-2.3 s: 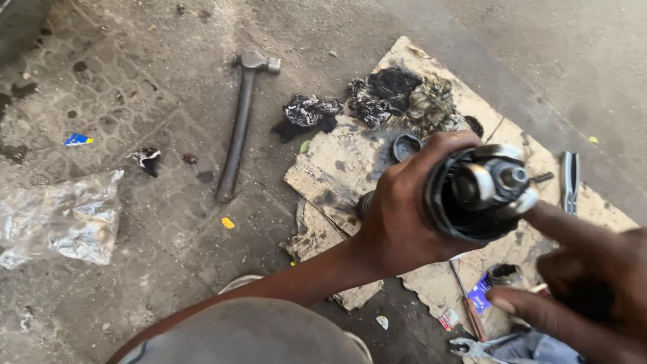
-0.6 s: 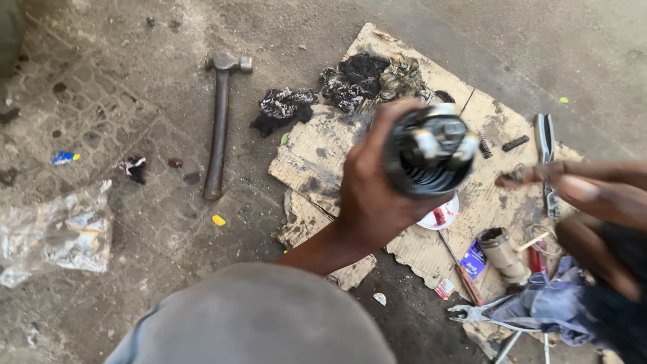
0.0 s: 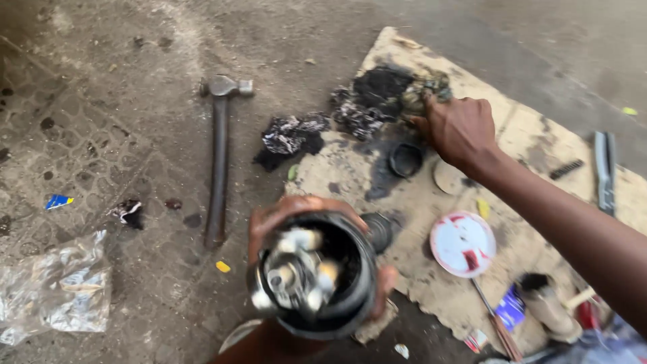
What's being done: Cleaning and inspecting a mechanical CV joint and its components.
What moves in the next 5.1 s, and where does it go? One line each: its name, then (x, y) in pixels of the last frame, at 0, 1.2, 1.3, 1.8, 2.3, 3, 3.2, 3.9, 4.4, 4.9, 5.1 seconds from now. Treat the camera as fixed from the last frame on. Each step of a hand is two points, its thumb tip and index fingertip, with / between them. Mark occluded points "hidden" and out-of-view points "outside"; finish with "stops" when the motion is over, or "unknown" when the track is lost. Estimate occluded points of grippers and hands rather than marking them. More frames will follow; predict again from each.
CV axle shaft with black rubber boots: (318, 273) (450, 304) (482, 316) (490, 347) (466, 327) (441, 292) (455, 286) (480, 266) (440, 269) (435, 302) (433, 305)
left hand: (391, 281)/(319, 207) (474, 358)/(457, 233) outside/(510, 266) outside/(551, 332) outside/(532, 315) (467, 350)/(466, 252) (494, 342)/(473, 242) outside/(437, 272) (445, 356)/(415, 218) (445, 352)/(448, 259) (447, 356)/(447, 261)
right hand: (417, 120)/(429, 94) outside/(603, 282) outside/(588, 302) outside/(547, 322) outside/(504, 358) outside/(401, 335) outside/(408, 310) outside/(435, 314) outside/(471, 305) outside/(508, 308) (603, 332)/(596, 288)

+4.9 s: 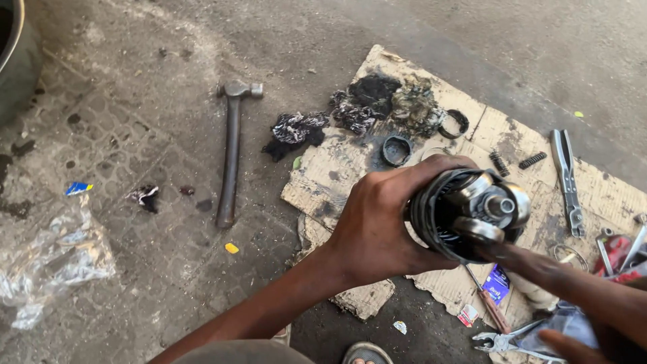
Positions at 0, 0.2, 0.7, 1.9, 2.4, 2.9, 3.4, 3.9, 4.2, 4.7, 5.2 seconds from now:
CV axle shaft with black rubber boots: (457, 214) (457, 215) (459, 215) (433, 208) (352, 219) (345, 198) (446, 192) (496, 219) (487, 220) (481, 240) (477, 238)
dark blue and grey cleaning rag: (622, 339) (596, 332) (525, 313) (614, 296) (460, 149) (481, 135) (539, 163) (539, 171) (557, 215) (543, 201) (552, 205)
left hand: (468, 256)/(466, 175) (470, 257)/(466, 176) (485, 253)/(468, 175) (459, 246)/(432, 167) (388, 218)/(353, 166) (418, 258)/(393, 198) (461, 238)/(444, 154) (502, 267)/(498, 176) (488, 272)/(494, 174) (497, 287)/(508, 210) (493, 287)/(499, 209)
right hand: (532, 312)/(507, 253) (585, 280)/(576, 242) (473, 311)/(499, 255) (538, 196)/(533, 174) (418, 111)/(438, 111) (449, 96)/(468, 94) (583, 157)/(588, 160) (558, 219)/(535, 212) (563, 237)/(571, 262) (547, 212)/(549, 193) (525, 200)/(534, 186)

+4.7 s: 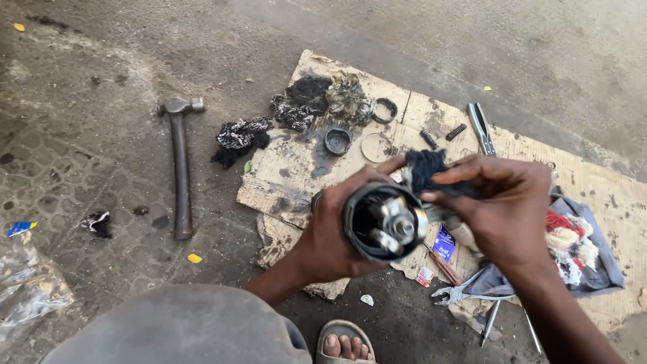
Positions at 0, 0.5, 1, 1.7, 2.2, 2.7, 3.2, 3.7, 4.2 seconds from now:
CV axle shaft with black rubber boots: (382, 220) (383, 219) (360, 179) (371, 189) (371, 204) (407, 228) (376, 197) (430, 204) (408, 198)
dark blue and grey cleaning rag: (435, 177) (445, 179) (484, 146) (423, 183) (422, 188) (444, 243) (398, 164) (417, 187) (476, 191)
left hand: (402, 257)/(397, 191) (401, 258)/(395, 191) (395, 222)/(379, 138) (382, 245)/(403, 164) (369, 257)/(410, 195) (430, 262)/(441, 202) (392, 196)/(370, 168) (455, 244)/(464, 156) (428, 246)/(432, 121)
right hand: (440, 185)/(438, 169) (425, 179)/(430, 166) (485, 170)/(526, 147) (444, 180)/(448, 173) (434, 254)/(453, 254) (431, 326)/(429, 299) (403, 252)/(385, 242) (430, 281)/(428, 275) (527, 198)/(542, 239)

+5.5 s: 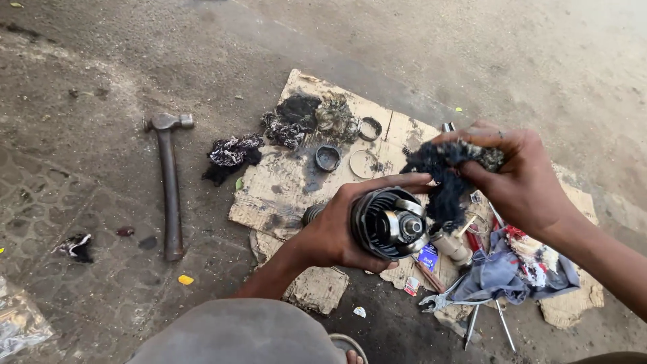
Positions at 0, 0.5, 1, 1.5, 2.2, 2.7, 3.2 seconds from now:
CV axle shaft with black rubber boots: (384, 222) (367, 212) (365, 201) (364, 200) (375, 180) (236, 180) (291, 184)
dark blue and grey cleaning rag: (447, 172) (485, 158) (510, 259) (405, 300) (574, 249) (529, 221) (504, 205)
left hand: (392, 269)/(424, 177) (377, 261)/(402, 182) (390, 247)/(383, 170) (402, 232)/(384, 164) (371, 209)/(366, 194) (224, 124)/(234, 143) (243, 150)/(236, 158)
right hand: (453, 166)/(433, 148) (480, 178)/(459, 152) (498, 242)/(484, 206) (398, 329)/(380, 271) (521, 277)/(507, 219) unknown

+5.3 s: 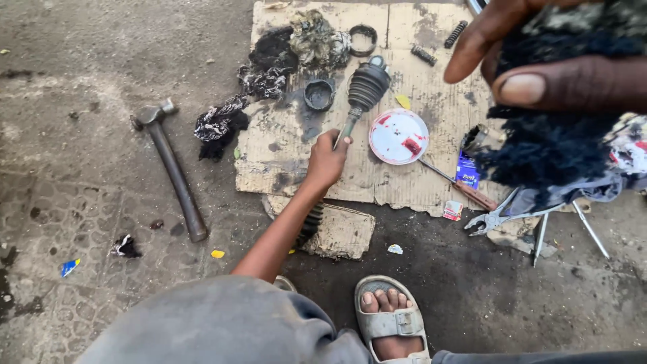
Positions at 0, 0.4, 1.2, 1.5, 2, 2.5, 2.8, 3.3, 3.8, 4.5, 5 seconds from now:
CV axle shaft with black rubber boots: (338, 147) (338, 148) (316, 142) stops
dark blue and grey cleaning rag: (561, 111) (542, 39) (344, 198) (383, 192) (444, 190) outside outside (157, 3) (137, 5) outside outside
wide dark grooved ring: (318, 95) (318, 95) (318, 95) (318, 95) (299, 75) outside outside outside (105, 44) (93, 46) (108, 59)
left hand: (347, 139)/(345, 139) (335, 154)/(330, 135) (336, 207)/(336, 191) (310, 139)/(319, 127) (285, 87)/(283, 81) (68, 6)/(48, 16) outside (130, 22)/outside (132, 87)/(114, 67) (66, 72)/(108, 73) (72, 81)/(116, 73)
right hand: (495, 87)/(469, 61) (509, 40)/(505, 21) (354, 200)/(343, 174) (379, 196)/(378, 172) (436, 191)/(443, 164) outside outside (109, 24)/outside outside outside outside

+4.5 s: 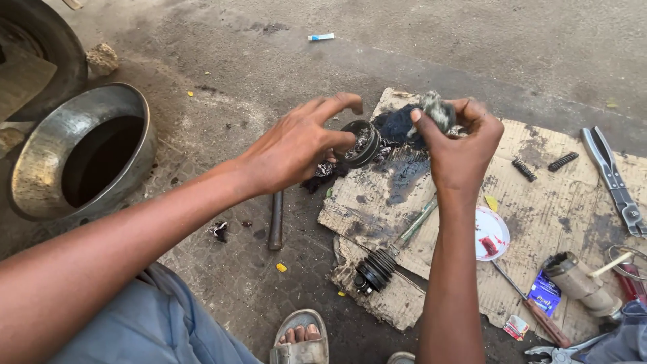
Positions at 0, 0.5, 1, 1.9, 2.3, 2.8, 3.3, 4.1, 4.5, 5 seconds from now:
dark blue and grey cleaning rag: (417, 118) (439, 95) (402, 121) (384, 133) (391, 178) (381, 136) (333, 120) (347, 110) (335, 94) (337, 117)
wide dark grooved ring: (358, 143) (366, 153) (364, 138) (384, 167) (410, 194) (368, 93) (343, 99) (375, 118) (347, 121) (360, 123)
left hand: (327, 146)/(347, 153) (330, 153)/(356, 156) (332, 133)/(351, 143) (346, 159)/(371, 169) (363, 173)/(393, 193) (351, 113)/(347, 106) (329, 109)/(332, 107) (356, 120)/(350, 106) (336, 90)/(331, 68) (340, 100)/(335, 80)
right hand: (417, 113)/(438, 108) (442, 113)/(444, 85) (399, 125)/(409, 99) (395, 131)/(390, 130) (394, 141)/(380, 143) (366, 136)/(388, 104) (368, 124)/(375, 100) (360, 123)/(383, 106) (361, 137)/(365, 101) (366, 146)/(364, 98)

